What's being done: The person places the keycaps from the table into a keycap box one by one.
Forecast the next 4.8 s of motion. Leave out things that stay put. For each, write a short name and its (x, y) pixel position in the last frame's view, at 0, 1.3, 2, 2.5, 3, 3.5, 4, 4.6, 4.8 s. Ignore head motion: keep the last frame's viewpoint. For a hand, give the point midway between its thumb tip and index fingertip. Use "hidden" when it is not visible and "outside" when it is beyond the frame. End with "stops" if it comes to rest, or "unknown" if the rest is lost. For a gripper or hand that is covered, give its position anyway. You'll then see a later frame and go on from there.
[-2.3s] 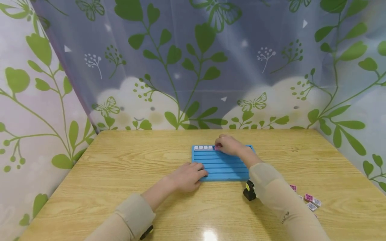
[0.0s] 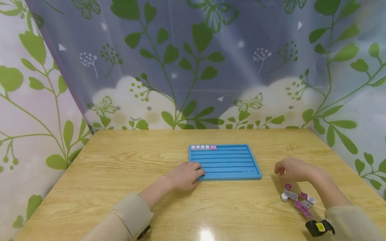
small pink keycap: (288, 187) hidden (263, 152) (257, 151) (251, 150) (240, 146) (232, 145) (225, 145) (223, 145)
right hand: (272, 174) (273, 173) (257, 151) (252, 149) (246, 149) (236, 146) (228, 143) (222, 144) (220, 144)

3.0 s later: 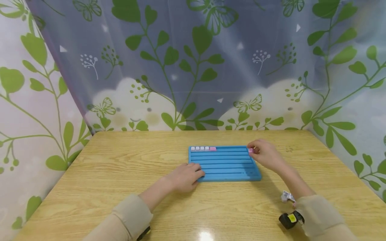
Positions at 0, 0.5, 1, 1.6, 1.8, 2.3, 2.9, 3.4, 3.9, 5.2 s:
small pink keycap: (251, 151) (240, 147) (231, 146) (224, 147) (223, 146) (222, 148) stops
right hand: (245, 150) (236, 147) (228, 145) (222, 145) (220, 145) (218, 146) (217, 147) (217, 147) (216, 147) (228, 149)

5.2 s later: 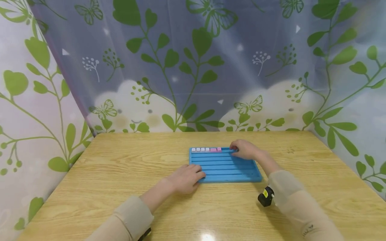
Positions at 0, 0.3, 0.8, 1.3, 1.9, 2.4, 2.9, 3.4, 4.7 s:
small pink keycap: (304, 198) (304, 198) (304, 198) (304, 198) (304, 198) (304, 198) (302, 197) (299, 194) (278, 167)
right hand: (229, 150) (236, 152) (252, 157) (268, 166) (291, 183) (299, 197) (297, 194) (293, 191) (271, 166)

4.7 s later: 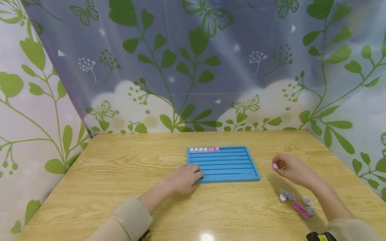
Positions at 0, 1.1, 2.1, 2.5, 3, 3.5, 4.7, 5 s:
small pink keycap: (275, 166) (255, 159) (243, 151) (238, 147) (231, 147) (226, 148) (224, 149) (223, 149)
right hand: (269, 165) (250, 156) (239, 149) (234, 147) (228, 145) (224, 147) (221, 148) (220, 148)

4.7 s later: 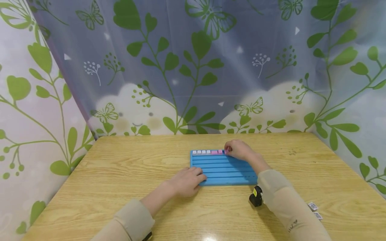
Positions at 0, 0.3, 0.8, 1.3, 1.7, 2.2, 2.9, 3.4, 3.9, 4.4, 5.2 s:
white keycap: (288, 198) (288, 198) (288, 198) (288, 198) (288, 198) (288, 198) (288, 198) (288, 198) (286, 195) (282, 187) (257, 165)
right hand: (224, 150) (223, 150) (223, 150) (226, 149) (233, 149) (244, 153) (264, 165) (272, 183) (276, 196) (274, 187) (250, 165)

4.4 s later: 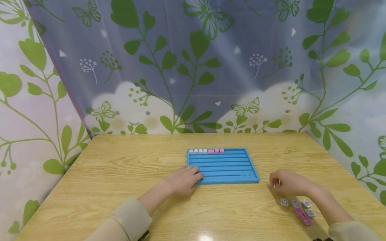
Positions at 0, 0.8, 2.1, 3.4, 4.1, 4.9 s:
white keycap: (277, 185) (253, 163) (240, 156) (233, 149) (228, 149) (227, 150)
right hand: (270, 186) (247, 164) (235, 155) (229, 148) (224, 148) (224, 149)

